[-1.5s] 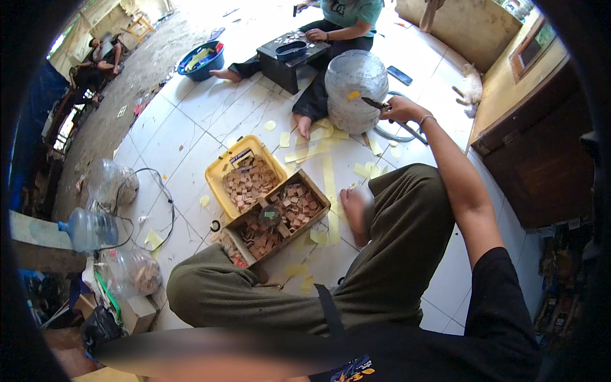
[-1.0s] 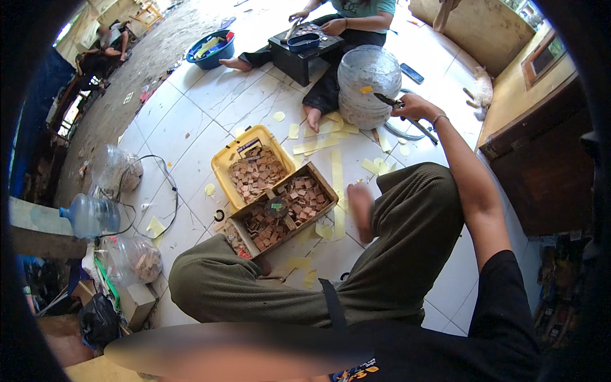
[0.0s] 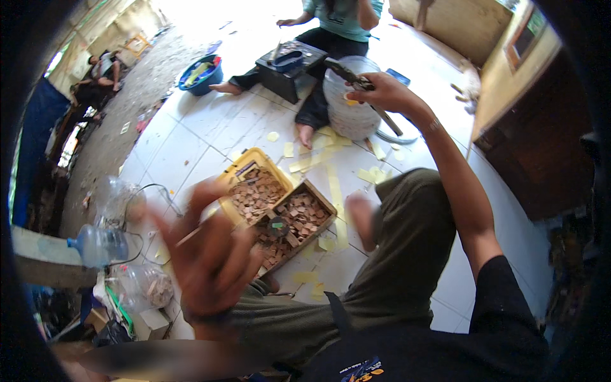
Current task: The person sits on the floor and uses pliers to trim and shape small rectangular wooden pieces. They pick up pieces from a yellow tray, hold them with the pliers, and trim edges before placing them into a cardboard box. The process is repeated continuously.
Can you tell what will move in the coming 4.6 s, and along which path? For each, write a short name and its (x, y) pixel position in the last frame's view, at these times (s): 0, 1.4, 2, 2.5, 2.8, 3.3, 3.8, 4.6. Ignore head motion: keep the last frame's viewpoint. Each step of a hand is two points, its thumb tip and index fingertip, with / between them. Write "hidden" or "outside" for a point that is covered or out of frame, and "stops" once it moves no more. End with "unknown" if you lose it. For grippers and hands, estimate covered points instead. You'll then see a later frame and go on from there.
metal pliers: (361, 84) (338, 160) (335, 176) (331, 179) (330, 179) (337, 200) (340, 177) (337, 179)
small wooden pieces with wire: (202, 227) (260, 190) (276, 201) (275, 200) (271, 193) (277, 202) (280, 199) (271, 194)
left hand: (128, 194)/(214, 180) (256, 188)/(268, 175) (266, 194)/(283, 188) (260, 190)/(282, 189) (277, 200)/(270, 179) (282, 211)/(278, 186) (283, 215)/(278, 186) (280, 205)/(269, 179)
right hand: (346, 99)/(353, 91) (325, 171)/(306, 145) (334, 183)/(310, 161) (329, 187)/(314, 167) (328, 188)/(316, 167) (328, 226)/(330, 211) (336, 191)/(328, 176) (329, 191)/(330, 175)

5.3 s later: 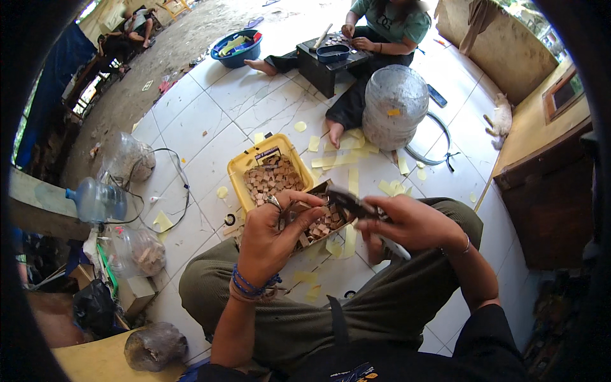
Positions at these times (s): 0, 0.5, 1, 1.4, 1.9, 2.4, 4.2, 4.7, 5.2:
metal pliers: (367, 212) (379, 188) (372, 194) (370, 196) (370, 194) (380, 178) (369, 192) (370, 204) (368, 208)
small wooden pieces with wire: (307, 208) (281, 189) (313, 199) (321, 204) (319, 217) (324, 195) (325, 196) (324, 201) (321, 203)
left hand: (318, 215)/(316, 201) (293, 183)/(281, 169) (318, 200)/(316, 174) (327, 203)/(326, 182) (306, 187)/(319, 188) (319, 195)/(326, 187) (326, 197)/(328, 185) (327, 203)/(329, 190) (321, 214)/(325, 191)
right hand: (359, 227)/(362, 223) (373, 199)/(378, 188) (366, 205)/(369, 192) (362, 208)/(365, 194) (363, 206)/(366, 192) (371, 188)/(375, 168) (364, 204)/(367, 187) (363, 223)/(362, 210) (360, 221)/(360, 214)

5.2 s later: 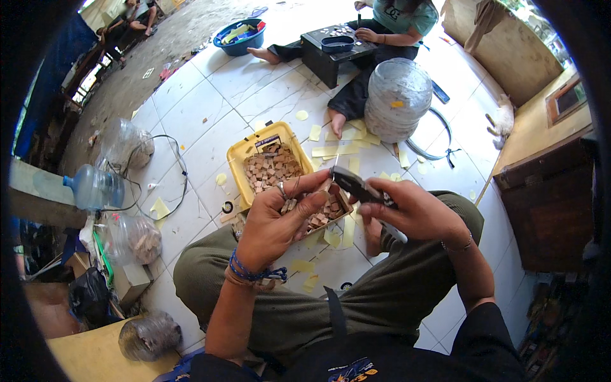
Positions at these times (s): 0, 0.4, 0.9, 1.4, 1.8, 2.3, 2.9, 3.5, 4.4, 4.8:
metal pliers: (370, 196) (382, 175) (379, 177) (377, 178) (375, 177) (367, 192) (384, 173) (372, 186) stops
small wooden pieces with wire: (323, 189) (325, 191) (327, 194) (327, 194) (311, 177) (298, 181) (310, 186) (313, 189) (323, 200) (325, 192)
left hand: (323, 199)/(327, 177) (323, 203)/(333, 175) (322, 204)/(335, 178) (324, 205)/(337, 177) (318, 188)/(315, 159) (318, 186)/(314, 173) (321, 188)/(316, 169) (319, 185)/(314, 159) (336, 205)/(330, 170) (334, 194)/(327, 169)
right hand: (362, 209)/(362, 203) (373, 188)/(376, 176) (373, 191)/(374, 176) (372, 192)/(374, 179) (369, 190)/(376, 180) (358, 208)/(365, 200) (372, 191)/(376, 183) (366, 199)/(369, 183) stops

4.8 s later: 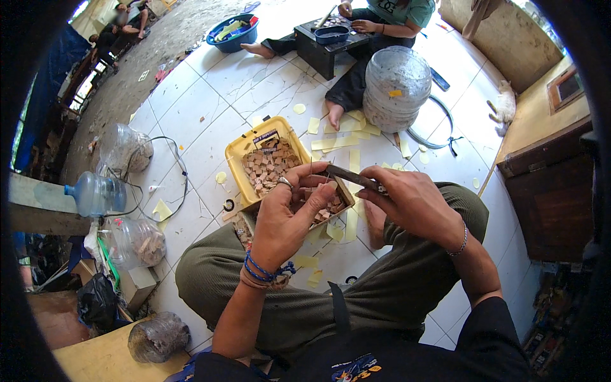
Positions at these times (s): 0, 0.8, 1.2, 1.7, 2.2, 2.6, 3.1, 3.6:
left hand: (331, 191)/(323, 164) (331, 192)/(321, 168) (333, 190)/(326, 172) (324, 179)/(328, 178) (316, 176)/(321, 169) (322, 179)/(326, 172) (320, 177)/(331, 168) (324, 181)/(325, 171)
right hand: (364, 197)/(366, 179) (363, 198)/(365, 181) (364, 192)/(368, 178) (362, 193)/(366, 177) (363, 193)/(366, 177) (365, 189)/(369, 172) (368, 186)/(372, 168) (364, 192)/(366, 173)

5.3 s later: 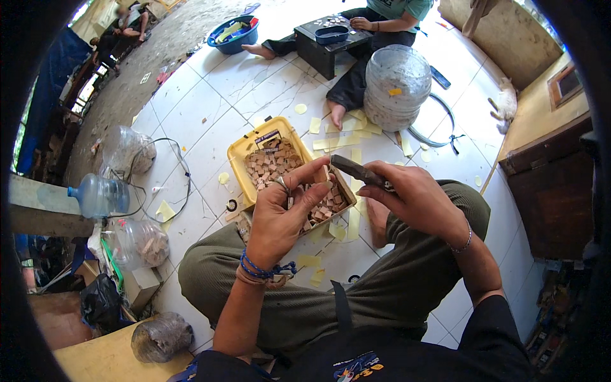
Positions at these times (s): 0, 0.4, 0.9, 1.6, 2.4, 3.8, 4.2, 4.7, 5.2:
metal pliers: (372, 178) (370, 180) (370, 193) (379, 170) (376, 168) (375, 174) (374, 174) (376, 174) (374, 180)
left hand: (324, 189)/(321, 160) (324, 189)/(323, 163) (324, 192)/(326, 164) (333, 195)/(335, 164) (329, 191)/(332, 161) (330, 187)/(338, 175) (327, 187)/(329, 171) stops
right hand: (364, 195)/(367, 176) (363, 196)/(365, 179) (363, 213)/(366, 202) (372, 183)/(373, 170) (371, 183)/(373, 167) (367, 187)/(370, 166) (366, 189)/(369, 169) (367, 187)/(374, 172) (364, 196)/(371, 186)

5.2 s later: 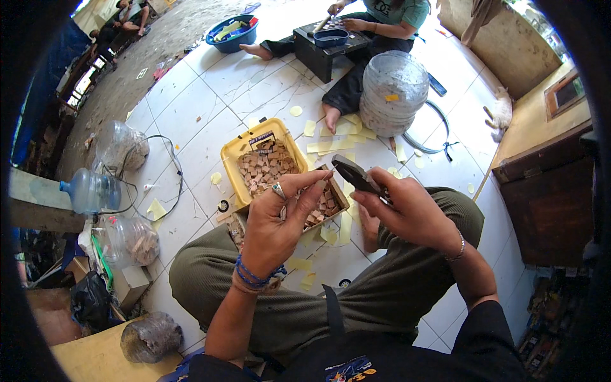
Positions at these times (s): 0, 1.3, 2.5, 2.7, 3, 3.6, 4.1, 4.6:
small wooden pieces with wire: (322, 183) (314, 182) (316, 194) stops
left hand: (319, 193)/(325, 177) (312, 185)/(316, 172) (316, 204)/(317, 182) stops
right hand: (359, 201)/(366, 192) (354, 204)/(358, 191) (366, 195)/(357, 171) (364, 196)/(355, 170) (366, 197)/(355, 173) stops

